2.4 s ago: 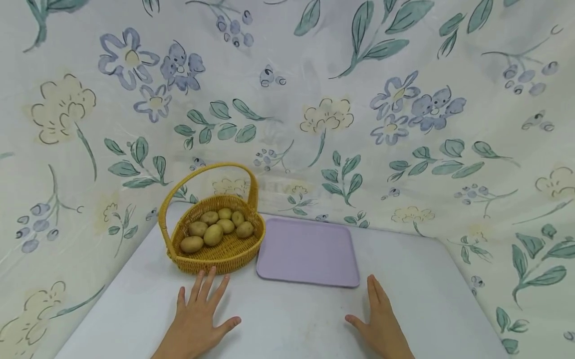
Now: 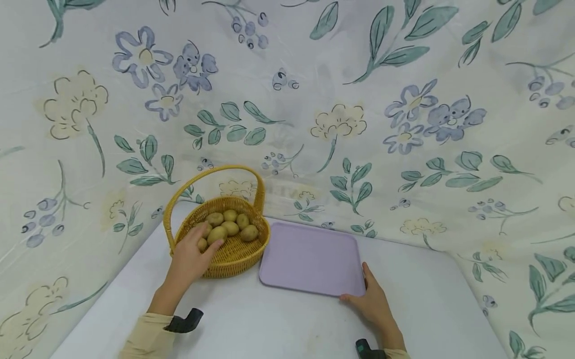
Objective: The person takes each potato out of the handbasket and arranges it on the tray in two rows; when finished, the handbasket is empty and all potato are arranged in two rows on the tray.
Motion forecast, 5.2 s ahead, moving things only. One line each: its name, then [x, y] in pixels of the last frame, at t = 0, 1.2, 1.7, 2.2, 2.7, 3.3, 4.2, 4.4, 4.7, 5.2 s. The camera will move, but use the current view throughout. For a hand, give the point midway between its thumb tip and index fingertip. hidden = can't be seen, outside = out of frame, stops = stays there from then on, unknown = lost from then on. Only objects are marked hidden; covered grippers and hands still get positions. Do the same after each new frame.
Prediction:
yellow potato: [217, 235] [217, 235] [220, 234] [220, 233] [222, 235] [222, 236] [232, 227] [240, 222] [256, 222] [280, 224]
left hand: [208, 231] [217, 222] [218, 227] [219, 230] [219, 234] [220, 236] [228, 223] [236, 220] [254, 219] [280, 222]

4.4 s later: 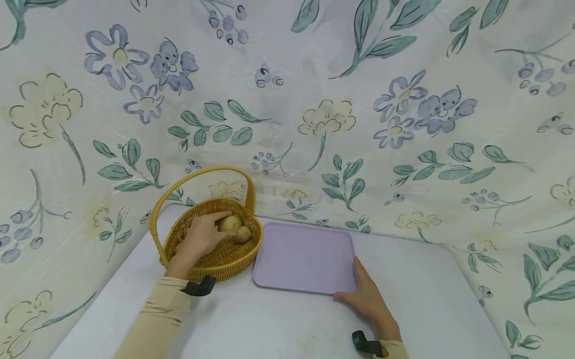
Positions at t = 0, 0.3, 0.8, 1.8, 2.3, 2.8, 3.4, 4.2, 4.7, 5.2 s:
yellow potato: [230, 224] [246, 224] [271, 225] [308, 229] [323, 234] [331, 237] [335, 238] [337, 239] stops
left hand: [226, 222] [245, 221] [271, 223] [308, 228] [324, 233] [330, 236] [335, 236] stops

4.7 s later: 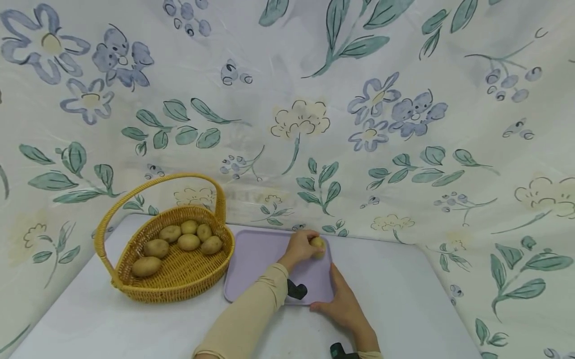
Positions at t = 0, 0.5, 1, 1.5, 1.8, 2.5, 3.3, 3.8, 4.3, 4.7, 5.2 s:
left hand: [316, 243] [316, 243] [315, 243] [315, 242] [314, 242] [313, 242] [308, 238] [302, 234] [295, 238] [290, 239] [261, 232]

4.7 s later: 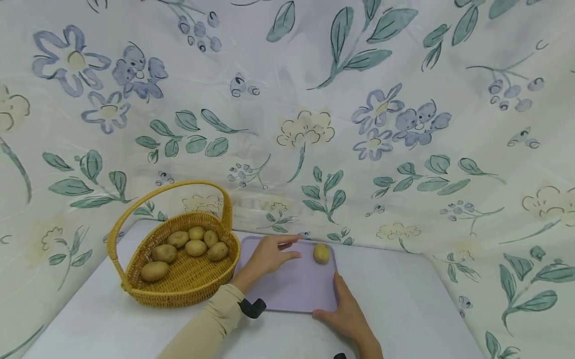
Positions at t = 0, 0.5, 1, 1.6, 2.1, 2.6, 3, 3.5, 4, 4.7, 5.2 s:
left hand: [295, 246] [266, 239] [226, 234] [211, 232] [209, 233] [210, 235] [210, 238] [212, 242] [214, 247] [217, 253] [218, 253]

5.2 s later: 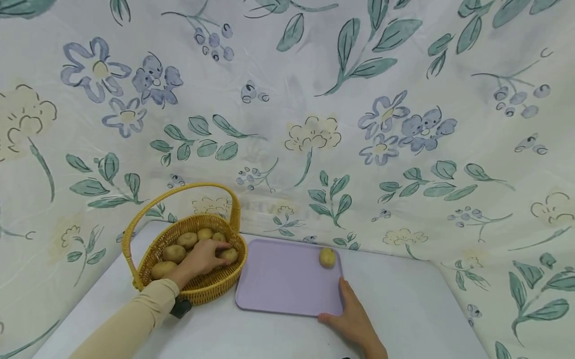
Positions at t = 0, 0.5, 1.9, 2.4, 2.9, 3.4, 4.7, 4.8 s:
yellow-brown potato: [228, 256] [227, 250] [230, 243] [243, 243] [262, 248] [279, 251] [302, 254] [303, 254]
left hand: [225, 255] [223, 249] [225, 242] [239, 242] [259, 248] [275, 251] [300, 253] [301, 253]

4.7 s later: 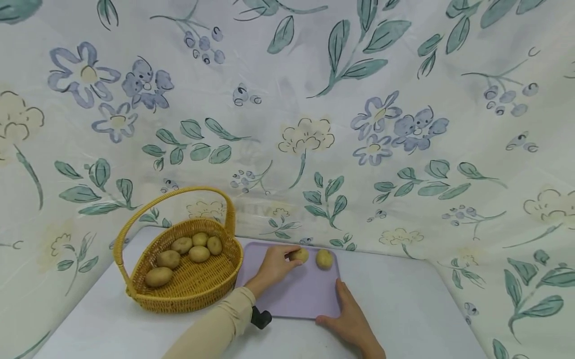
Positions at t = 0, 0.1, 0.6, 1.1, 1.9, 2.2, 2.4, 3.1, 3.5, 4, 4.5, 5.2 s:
left hand: [296, 255] [297, 256] [301, 255] [302, 255] [303, 255] [304, 255] [304, 254] [306, 255] [306, 254] [306, 254] [306, 253] [306, 245]

